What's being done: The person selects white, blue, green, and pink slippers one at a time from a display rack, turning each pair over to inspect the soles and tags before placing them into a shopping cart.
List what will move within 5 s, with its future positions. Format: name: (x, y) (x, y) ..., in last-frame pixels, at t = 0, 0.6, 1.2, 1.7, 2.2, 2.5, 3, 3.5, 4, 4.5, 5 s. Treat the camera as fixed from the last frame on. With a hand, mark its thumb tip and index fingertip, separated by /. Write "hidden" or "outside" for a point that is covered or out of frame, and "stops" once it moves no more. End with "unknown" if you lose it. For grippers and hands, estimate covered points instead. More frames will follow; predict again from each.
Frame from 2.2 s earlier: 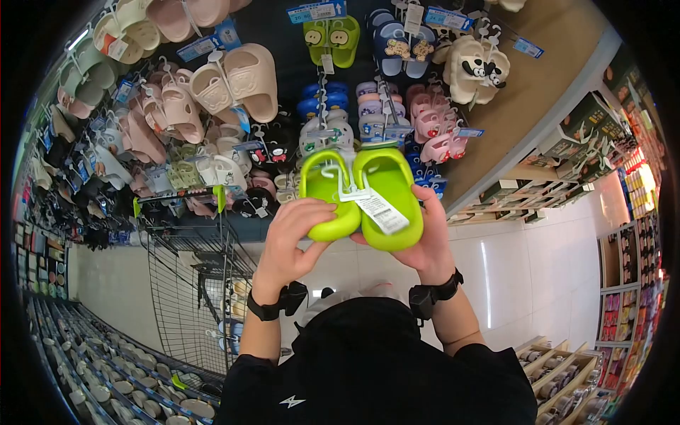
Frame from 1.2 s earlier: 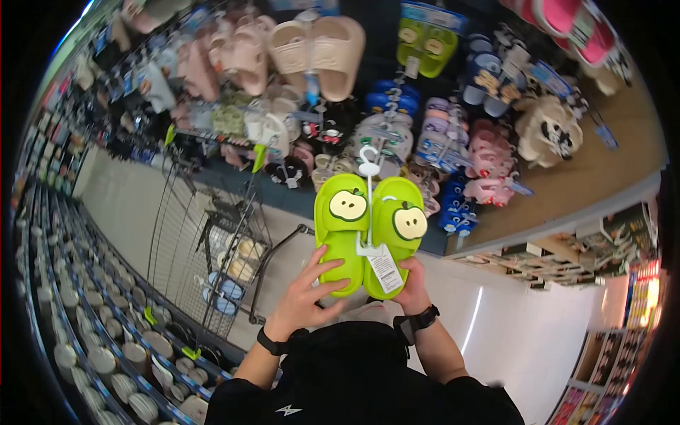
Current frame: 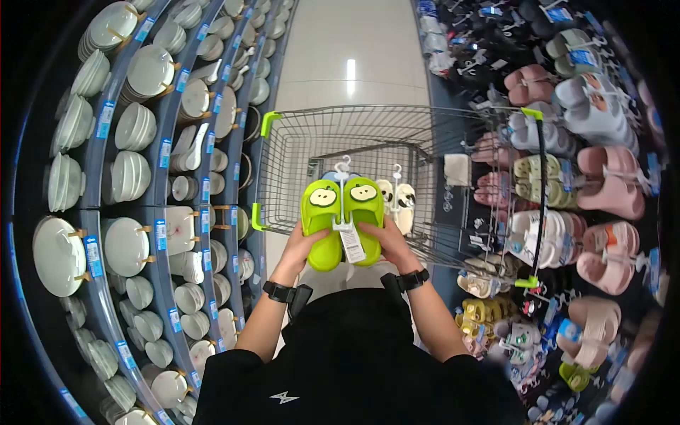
green apple slippers: (342, 218) (312, 180) (303, 182) (303, 183) (304, 185) (304, 181) (313, 180) stops
wire shopping cart: (388, 181) (388, 181) (388, 181) (388, 181) (388, 181) (388, 181) (388, 181) (397, 177) (424, 177) (438, 167) (435, 133)
left hand: (328, 231)/(323, 216) (297, 194)/(291, 188) (288, 196)/(284, 185) (296, 194)/(292, 193) (311, 199)/(304, 197) (312, 183)/(309, 195) (319, 190)/(319, 195) (350, 250)/(346, 245) (357, 237)/(353, 230) (361, 214)/(356, 206) (362, 178)/(357, 170)
right hand: (362, 226)/(362, 209) (331, 187)/(332, 180) (317, 193)/(328, 187) (316, 193)/(323, 190) (315, 204)/(320, 207) (318, 206)/(326, 212) (370, 220)/(381, 210) (396, 259)/(399, 254) (403, 247)/(404, 243) (428, 242)/(437, 227) (428, 195)/(435, 185)

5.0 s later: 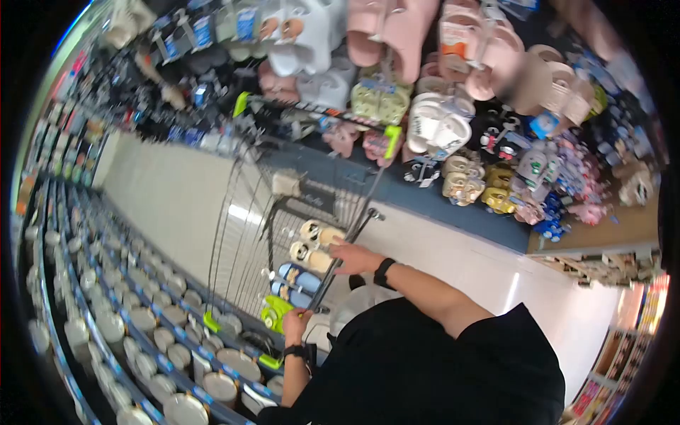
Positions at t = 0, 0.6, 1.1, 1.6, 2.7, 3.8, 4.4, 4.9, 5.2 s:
wire shopping cart: (285, 236) (278, 218) (375, 190) stops
beige slippers with blue tag: (552, 90) (552, 90) (552, 90) (558, 97) (539, 182) (528, 171) (530, 173) (548, 188) (553, 189)
left hand: (310, 313)/(303, 312) (306, 311)/(290, 305) (512, 174)/(503, 142) (563, 103)/(539, 72) (519, 159)/(522, 160) (517, 154)/(520, 154) (533, 173)/(528, 170) (559, 194)/(551, 171) (543, 187)/(537, 151)
right hand: (335, 274)/(330, 259) (370, 259)/(371, 249) (565, 172)/(562, 168) (588, 120)/(585, 111) (581, 189)/(571, 171) (553, 187)/(560, 167) (546, 181)/(559, 166) (553, 194)/(544, 179) (569, 208)/(559, 191)

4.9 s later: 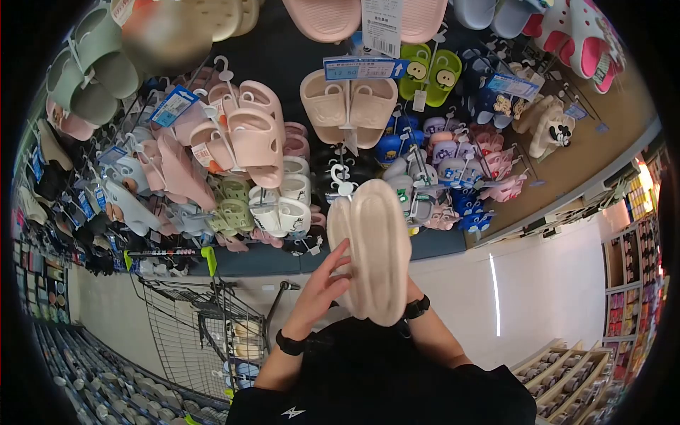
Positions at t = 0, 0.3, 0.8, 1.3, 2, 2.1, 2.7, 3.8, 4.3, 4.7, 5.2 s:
beige slippers with blue tag: (369, 252) (381, 246) (374, 250) (366, 250) (350, 241) (347, 246) (337, 279) (350, 233) (361, 245) (297, 294) (211, 372)
left hand: (347, 280)/(346, 244) (336, 272)/(313, 237) (325, 278)/(338, 259) (320, 272)/(335, 255) (287, 250)/(314, 236) (284, 248)/(315, 239) (262, 257)/(293, 246) (300, 257)/(306, 245) (311, 266)/(316, 256) (255, 335)/(258, 322) (196, 401)/(199, 394)
right hand: (376, 256)/(367, 239) (417, 253)/(398, 238) (419, 255)/(398, 240) (406, 251)/(386, 239) (368, 245)/(398, 209) (369, 247)/(392, 213) (392, 277)/(401, 227) (396, 256)/(393, 237) (406, 262)/(409, 226) (338, 305)/(329, 264) (210, 377)/(202, 353)

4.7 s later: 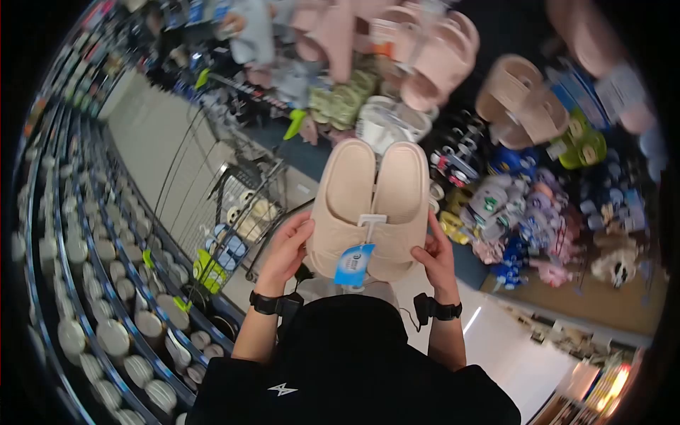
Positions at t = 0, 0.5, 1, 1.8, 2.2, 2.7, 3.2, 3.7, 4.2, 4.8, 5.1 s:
beige slippers with blue tag: (371, 212) (215, 226) (186, 206) (225, 194) stops
left hand: (308, 221)/(317, 212) (176, 245)/(183, 241) (163, 225)/(171, 226) (216, 210)/(215, 211) (220, 210)/(218, 210) (212, 208)/(213, 209) (215, 224)/(219, 216) (260, 262)/(270, 245) (354, 231)/(364, 210) (384, 52)/(373, 37) (375, 37)/(379, 33)
right hand: (409, 250)/(427, 209) (217, 231)/(227, 202) (179, 186)/(191, 178) (229, 182)/(237, 178) (237, 183)/(243, 181) (236, 192)/(239, 191) (211, 187)/(213, 186) (288, 227)/(301, 214) (380, 214)/(385, 201) (445, 81)/(469, 91) (431, 73)/(453, 78)

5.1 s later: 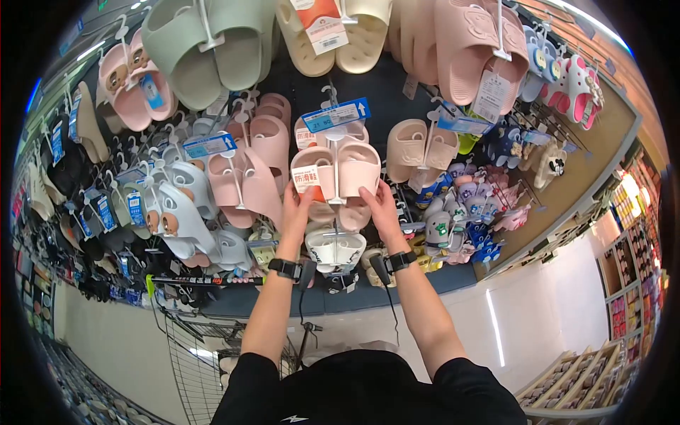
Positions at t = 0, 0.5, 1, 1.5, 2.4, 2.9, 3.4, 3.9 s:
pink slippers with orange tag: (336, 178) (341, 208) (348, 251) (360, 284) (356, 281) (370, 283) (374, 290) (368, 297)
left hand: (308, 187)/(300, 177) (318, 235)/(293, 208) (295, 272)/(300, 250) (318, 296)/(322, 279) (301, 293)/(330, 283) (323, 295)/(321, 278) (319, 290)/(331, 280) (331, 298)/(326, 276)
right hand: (364, 189)/(373, 178) (378, 214)/(386, 198) (391, 251)/(386, 236) (401, 285)/(398, 269) (407, 283)/(394, 269) (424, 289)/(389, 285) (425, 298)/(388, 290) (396, 321)/(378, 288)

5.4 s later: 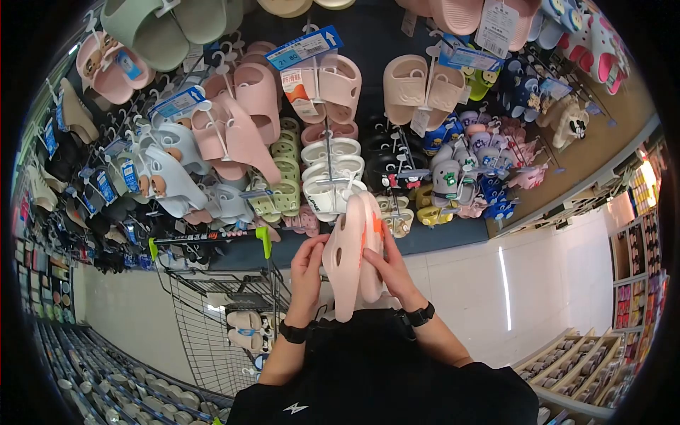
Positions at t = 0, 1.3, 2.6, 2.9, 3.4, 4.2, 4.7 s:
pink slippers with orange tag: (354, 255) (342, 249) (331, 249) (333, 253) (334, 261) (335, 259) (340, 247)
left hand: (318, 245)/(326, 233) (286, 246)/(315, 235) (321, 256)/(289, 232) (327, 260)/(290, 235) (327, 256)/(305, 238) (320, 251)/(327, 239) (325, 262)/(324, 235)
right hand: (368, 250)/(379, 224) (375, 240)/(388, 222) (376, 236)/(372, 231) (371, 241)/(370, 233) (370, 238)/(356, 242) (357, 249)/(347, 238) (367, 239)/(363, 224)

